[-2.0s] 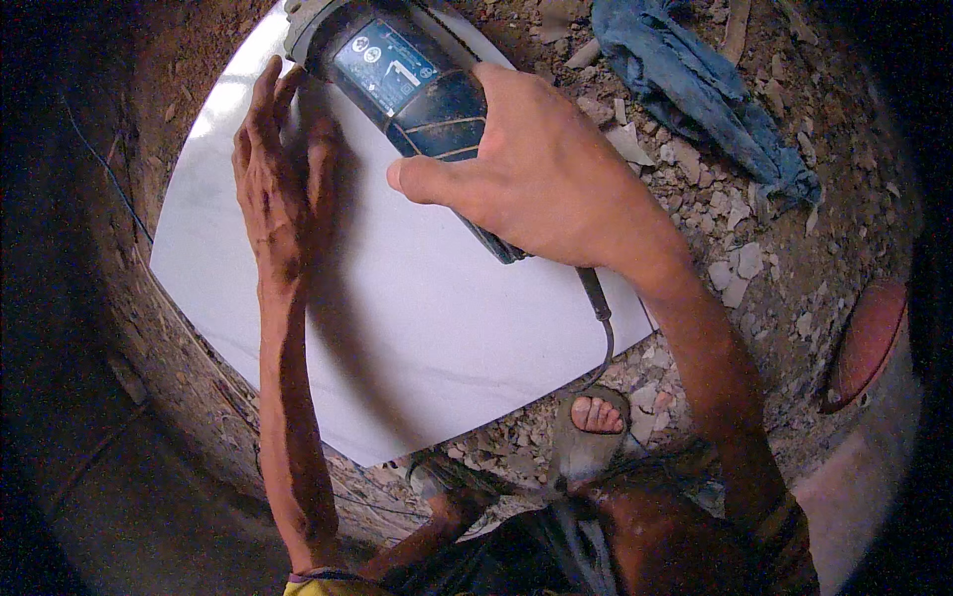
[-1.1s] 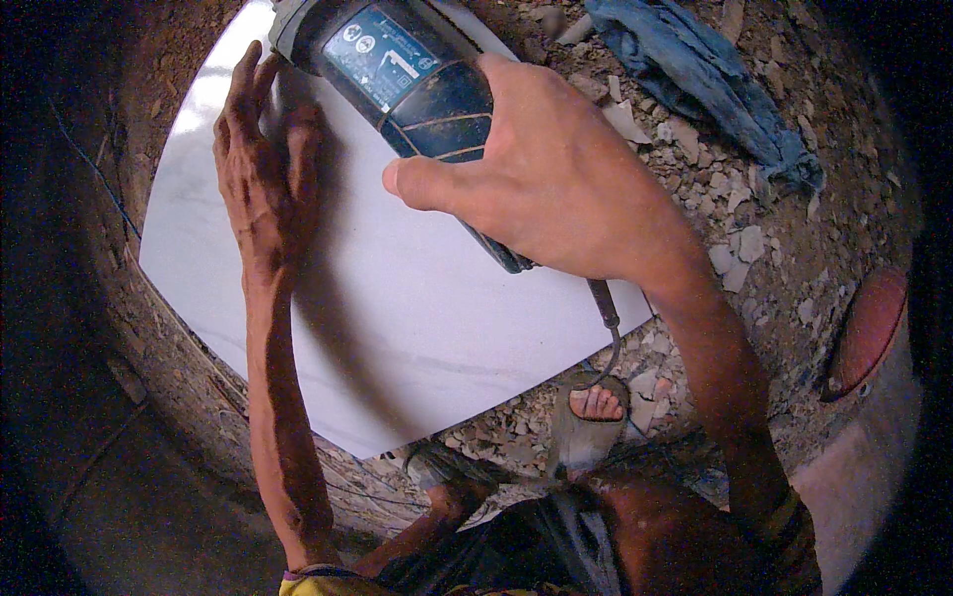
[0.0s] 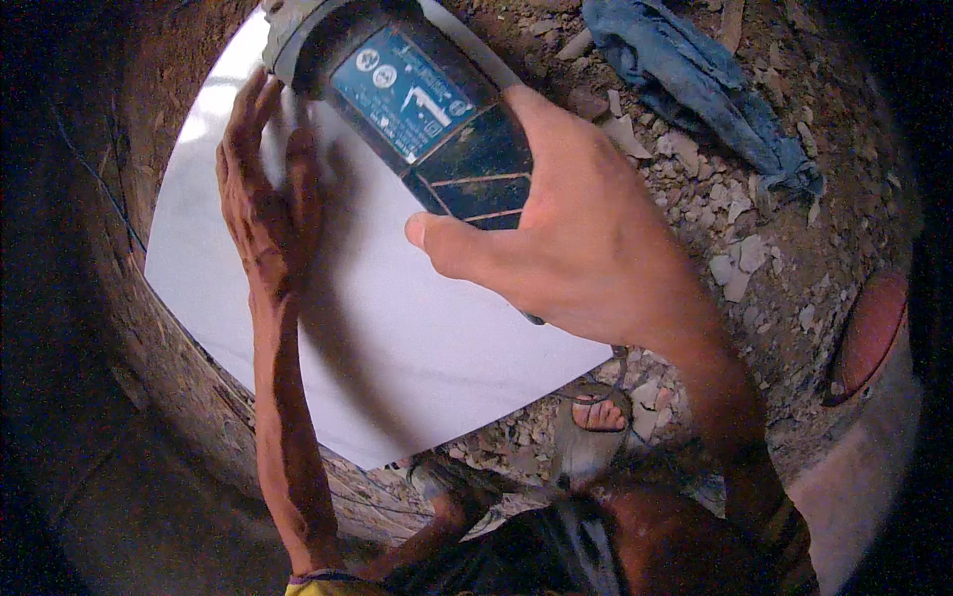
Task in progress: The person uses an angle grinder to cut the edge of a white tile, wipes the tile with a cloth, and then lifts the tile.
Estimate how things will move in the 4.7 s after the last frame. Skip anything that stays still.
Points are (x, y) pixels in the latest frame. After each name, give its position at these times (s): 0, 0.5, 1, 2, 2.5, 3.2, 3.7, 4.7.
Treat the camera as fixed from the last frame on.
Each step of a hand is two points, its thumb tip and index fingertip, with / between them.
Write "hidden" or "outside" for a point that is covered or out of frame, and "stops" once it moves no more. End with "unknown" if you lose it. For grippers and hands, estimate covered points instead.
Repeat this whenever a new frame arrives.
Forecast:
blue angle grinder: (420, 109) (386, 77) (376, 68) (371, 71) (386, 90) (400, 104) (408, 116) (415, 124)
left hand: (304, 136)/(263, 86) (331, 152)/(277, 80) (330, 148)/(272, 73) (331, 147)/(284, 78) (331, 151)/(297, 86) (327, 158)/(306, 96) (324, 169)/(310, 108) unknown
right hand: (440, 227)/(488, 160) (401, 188)/(467, 140) (400, 174)/(447, 137) (394, 166)/(440, 138) (409, 188)/(467, 150) (430, 212)/(471, 165) (440, 223)/(484, 171) (431, 238)/(498, 197)

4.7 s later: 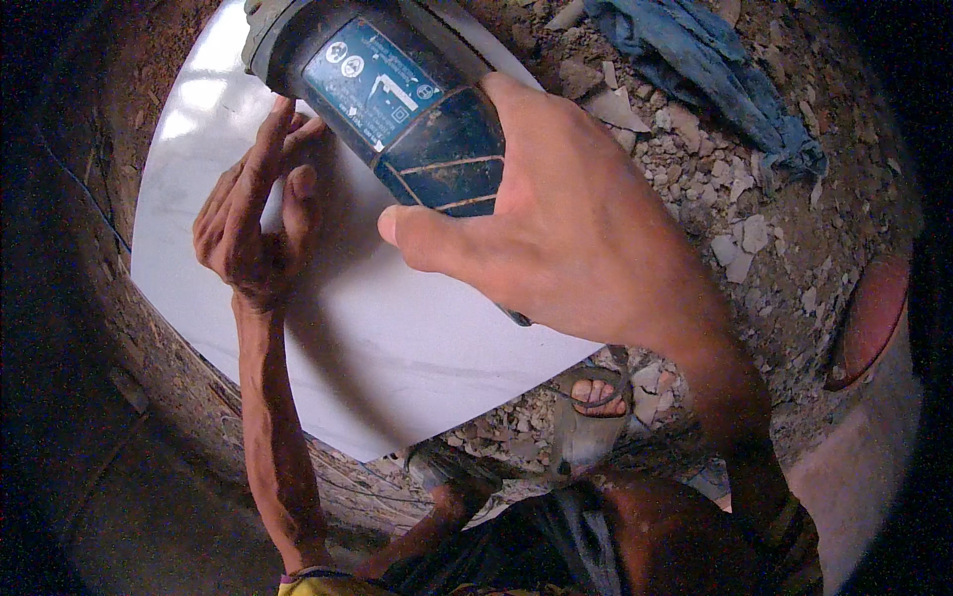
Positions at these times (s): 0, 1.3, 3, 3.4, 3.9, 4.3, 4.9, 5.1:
blue angle grinder: (390, 97) (395, 95) (422, 120) (435, 131) (443, 142) (447, 148) (449, 150) (456, 156)
right hand: (411, 222)/(486, 173) (428, 217)/(485, 173) (459, 249)/(505, 216) (471, 262)/(501, 193) (480, 268)/(523, 221) (488, 274)/(526, 228) stops

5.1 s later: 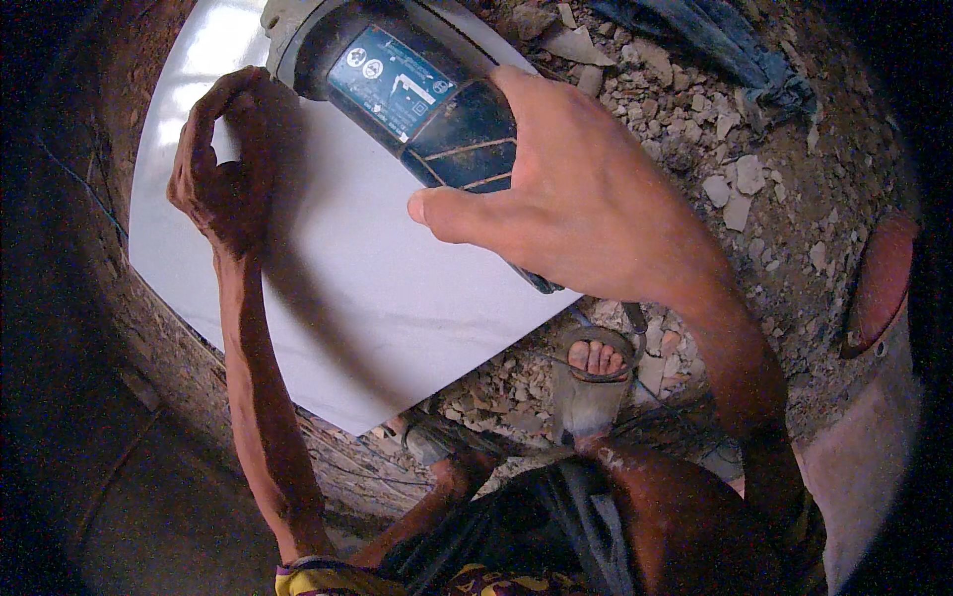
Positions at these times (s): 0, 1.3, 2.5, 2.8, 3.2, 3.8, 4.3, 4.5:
blue angle grinder: (407, 94) (413, 115) (440, 131) (456, 142) (462, 149) (476, 163) (497, 186) (492, 176)
right hand: (445, 206)/(490, 158) (457, 228)/(497, 165) (484, 242)/(508, 170) (488, 256)/(516, 180) (496, 259)/(526, 193) (503, 272)/(534, 201) (530, 291)/(555, 206) (524, 282)/(549, 198)

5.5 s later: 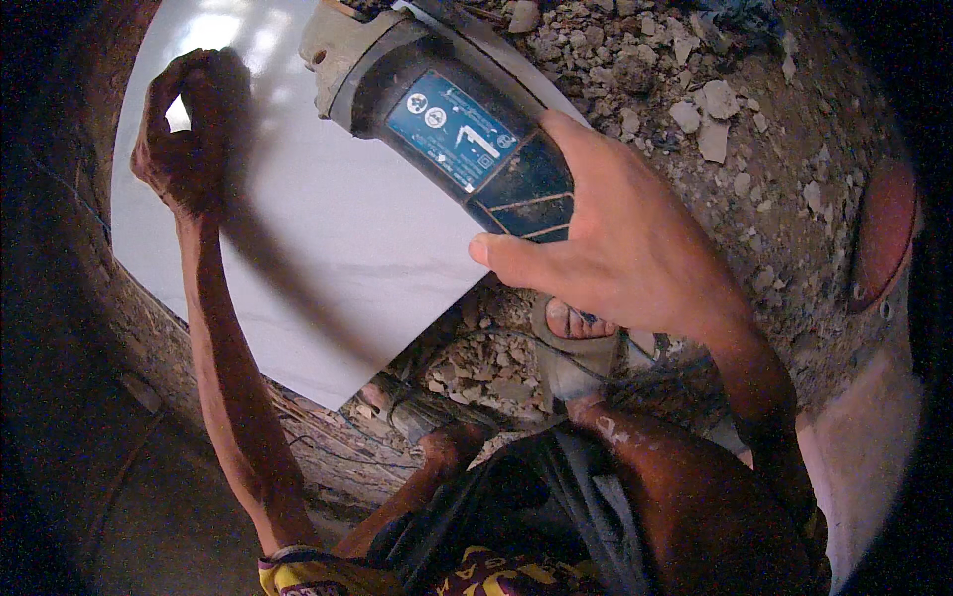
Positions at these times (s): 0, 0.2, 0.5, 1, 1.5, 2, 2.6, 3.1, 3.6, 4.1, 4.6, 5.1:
blue angle grinder: (462, 139) (462, 140) (476, 149) (485, 156) (492, 165) (513, 181) (534, 204) (534, 202) (543, 207) (562, 226) (578, 240) (574, 242)
right hand: (499, 241)/(522, 154) (505, 238)/(527, 154) (510, 248)/(532, 165) (517, 254)/(544, 178) (529, 245)/(550, 175) (544, 273)/(563, 212) (561, 292)/(585, 226) (561, 293)/(586, 237) (563, 307)/(595, 226) (575, 321)/(607, 247) (592, 330)/(618, 269) (585, 336)/(616, 243)

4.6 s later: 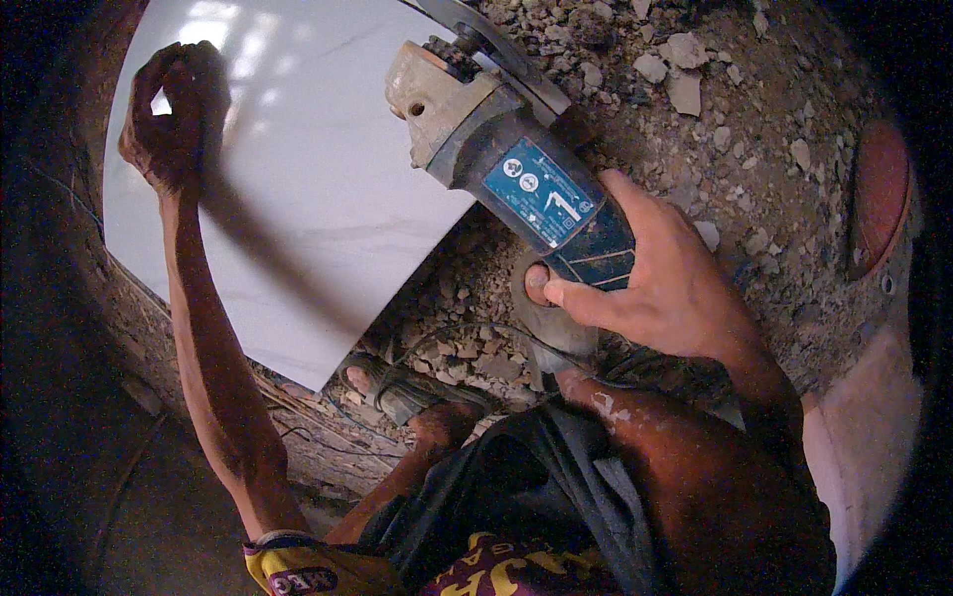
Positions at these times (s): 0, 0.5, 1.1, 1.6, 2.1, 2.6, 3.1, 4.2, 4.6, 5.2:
blue angle grinder: (541, 194) (539, 197) (549, 208) (553, 213) (560, 217) (568, 223) (571, 228) (573, 182) (255, 19) outside
left hand: (180, 68)/(178, 51) (180, 68)/(179, 51) (179, 69)/(178, 53) (172, 71)/(173, 54) (174, 70)/(177, 54) (176, 68)/(178, 51) (176, 68)/(176, 55) (178, 67)/(180, 55) (181, 74)/(166, 55) (219, 83)/(170, 39)
right hand: (562, 285)/(587, 222) (555, 292)/(586, 199) (567, 299)/(600, 201) (573, 303)/(604, 205) (579, 302)/(605, 219) (582, 306)/(606, 239) (586, 321)/(600, 238) (584, 312)/(592, 210) (286, 105)/(348, 27) (209, 46)/outside

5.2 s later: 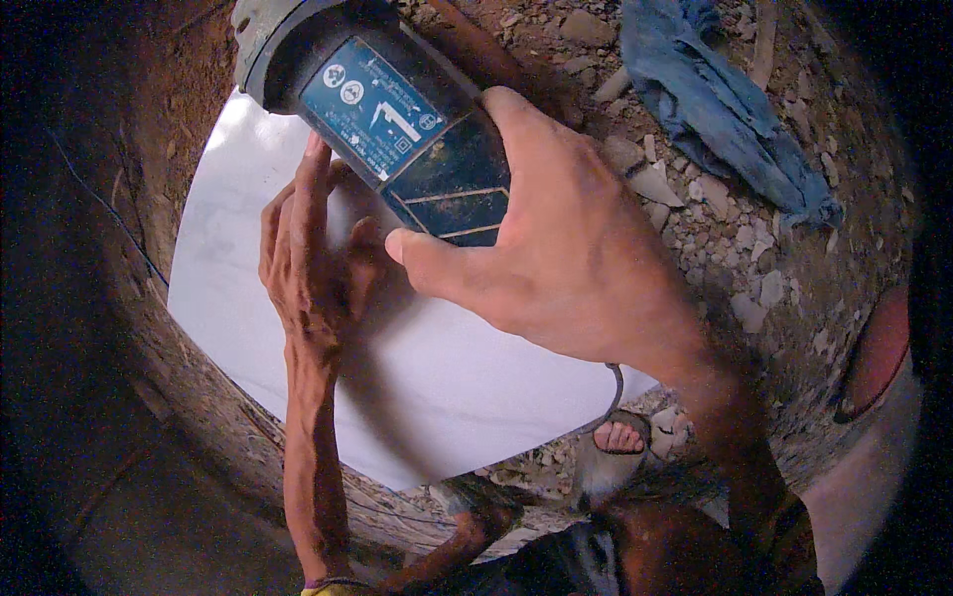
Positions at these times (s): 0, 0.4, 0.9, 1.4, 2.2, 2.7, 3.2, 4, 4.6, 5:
blue angle grinder: (390, 125) (370, 101) (343, 78) (331, 72) (337, 80) (345, 85) (348, 92) (350, 87) (358, 90) (363, 103)
left hand: (365, 221)/(305, 140) (368, 221)/(305, 125) (376, 219)/(306, 129) (366, 220)/(304, 133) (366, 222)/(309, 140) (366, 222)/(315, 140) (359, 227)/(321, 142) (359, 221)/(324, 144) (359, 225)/(332, 146) (354, 233)/(336, 153)
right hand: (411, 242)/(475, 162) (400, 204)/(456, 132) (366, 170)/(415, 114) (361, 168)/(399, 124) (353, 170)/(414, 125) (362, 178)/(427, 134) (337, 177)/(423, 122) (377, 181)/(429, 131) (367, 191)/(420, 145) (393, 199)/(449, 150)

